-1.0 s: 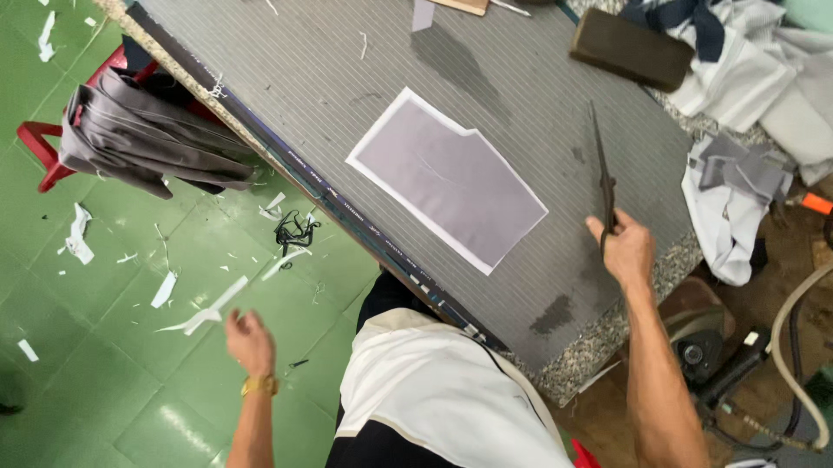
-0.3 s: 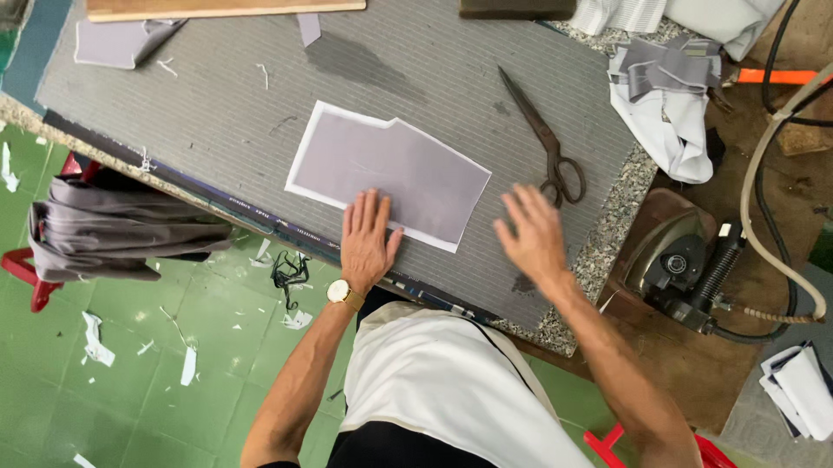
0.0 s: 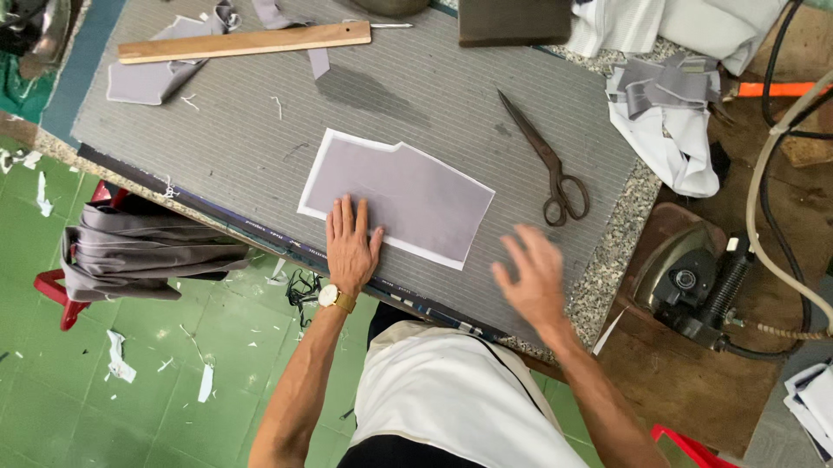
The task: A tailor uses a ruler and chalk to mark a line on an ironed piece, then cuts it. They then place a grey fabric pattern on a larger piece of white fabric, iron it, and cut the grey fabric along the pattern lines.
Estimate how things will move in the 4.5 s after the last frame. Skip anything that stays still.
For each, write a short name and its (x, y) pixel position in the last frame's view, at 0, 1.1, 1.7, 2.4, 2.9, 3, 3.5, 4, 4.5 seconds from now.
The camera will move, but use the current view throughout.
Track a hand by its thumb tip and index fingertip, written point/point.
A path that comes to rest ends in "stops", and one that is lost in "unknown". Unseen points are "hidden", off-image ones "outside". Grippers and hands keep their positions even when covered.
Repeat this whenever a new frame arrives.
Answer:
steam iron with black handle: (690, 282) (612, 306) (297, 162) (480, 255) (499, 259) (499, 260) (517, 264) (520, 259) (519, 257)
loose grey sewn fabric piece: (163, 68) (163, 68) (162, 54) (171, 55) (110, 40) (201, 78) (416, 208) (409, 214) (409, 212)
left hand: (382, 227)/(364, 201) (240, 204)/(224, 192) (197, 103)/(165, 82) (149, 94)/(146, 102) (165, 39)/(170, 38) (255, 78)/(264, 84) (407, 154)/(411, 149) (341, 189)/(346, 186) (356, 177)/(354, 174)
right hand: (495, 259)/(500, 235) (621, 272)/(632, 294) (248, 127)/(279, 134) (499, 211)/(514, 233) (509, 219)/(528, 239) (507, 220)/(534, 235) (515, 226)/(535, 231) stops

